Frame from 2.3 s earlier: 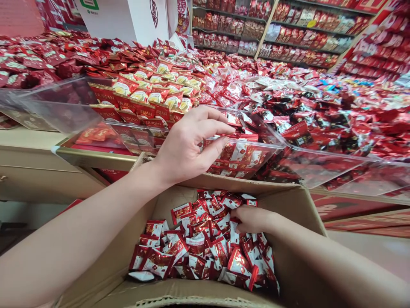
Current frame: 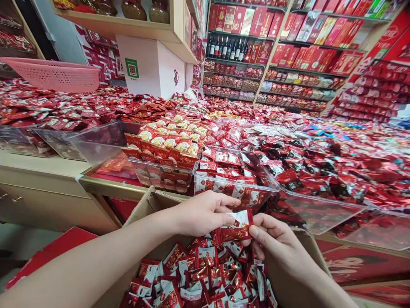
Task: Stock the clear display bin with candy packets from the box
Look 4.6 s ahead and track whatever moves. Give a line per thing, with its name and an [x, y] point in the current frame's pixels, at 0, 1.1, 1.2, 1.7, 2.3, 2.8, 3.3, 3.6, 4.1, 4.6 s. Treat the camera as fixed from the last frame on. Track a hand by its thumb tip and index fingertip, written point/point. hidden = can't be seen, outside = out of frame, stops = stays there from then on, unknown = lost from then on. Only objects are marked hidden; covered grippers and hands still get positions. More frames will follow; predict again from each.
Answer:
red and white candy packet: [234, 226] [266, 171] [269, 166] [260, 176] [258, 177] hidden hidden hidden hidden hidden
red and white candy packet: hidden hidden hidden hidden hidden hidden hidden hidden [212, 251] [222, 241]
left hand: [238, 221]/[243, 203] [237, 179]/[238, 182] [239, 175]/[232, 180] [241, 174]/[234, 181] [240, 175]/[234, 183] [241, 183]/[240, 187] [195, 281]/[194, 285] [201, 238]/[205, 236] [206, 263]/[204, 256] [211, 244]/[233, 211]

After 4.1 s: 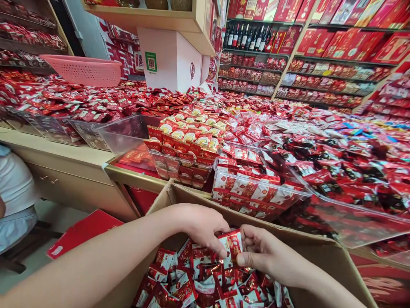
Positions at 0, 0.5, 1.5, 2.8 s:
red and white candy packet: [231, 247] [246, 240] hidden hidden
left hand: [226, 259]/[223, 251] [235, 241]/[256, 210] [217, 239]/[213, 235] [231, 258]/[237, 254]
right hand: [237, 260]/[240, 253] [253, 244]/[242, 234] [254, 275]/[244, 268] [234, 256]/[228, 268]

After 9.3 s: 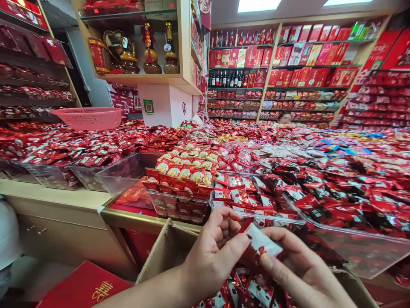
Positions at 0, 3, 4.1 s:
left hand: [246, 239]/[242, 227] [227, 306]/[231, 303] [255, 255]/[263, 266]
right hand: [266, 249]/[260, 236] [253, 303]/outside [274, 238]/[274, 250]

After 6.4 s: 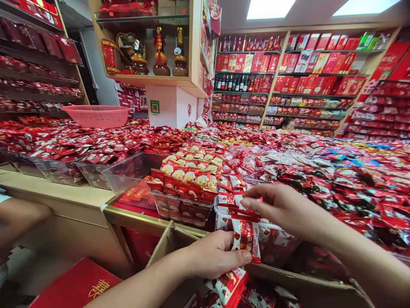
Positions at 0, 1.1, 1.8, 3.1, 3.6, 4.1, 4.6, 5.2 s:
red and white candy packet: [246, 239] [253, 245] [251, 174] hidden hidden hidden hidden hidden
red and white candy packet: [231, 287] [242, 299] [244, 296] [266, 239] [250, 249] [264, 210] [228, 175] hidden
left hand: [258, 256]/[264, 259] [272, 264]/[261, 301] [267, 263]/[271, 281] [253, 232]/[254, 242] [256, 237]/[250, 227] [236, 217]/[241, 226] [252, 247]/[253, 254] [254, 265]/[260, 269]
right hand: [241, 201]/[244, 206] [261, 238]/[259, 221] [253, 175]/[258, 168] [270, 253]/[268, 255] [273, 265]/[260, 253] [283, 231]/[279, 227] [235, 178]/[232, 181] [234, 181]/[231, 178]

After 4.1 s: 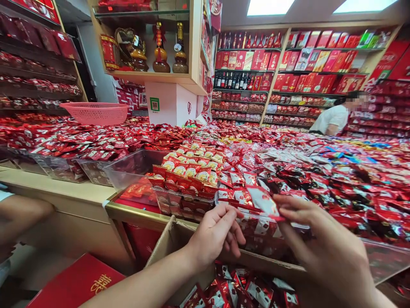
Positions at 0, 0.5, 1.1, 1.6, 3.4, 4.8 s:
red and white candy packet: [264, 204] [229, 172] hidden hidden hidden hidden
left hand: [237, 211]/[241, 220] [253, 239]/[253, 246] [254, 256]/[259, 260] [254, 262]/[259, 264] [237, 306]/outside [274, 282]/[268, 252]
right hand: [283, 223]/[279, 219] [235, 175]/[233, 177] [235, 178]/[232, 174] [227, 178]/[223, 178] [248, 291]/[250, 297] [282, 244]/[270, 232]

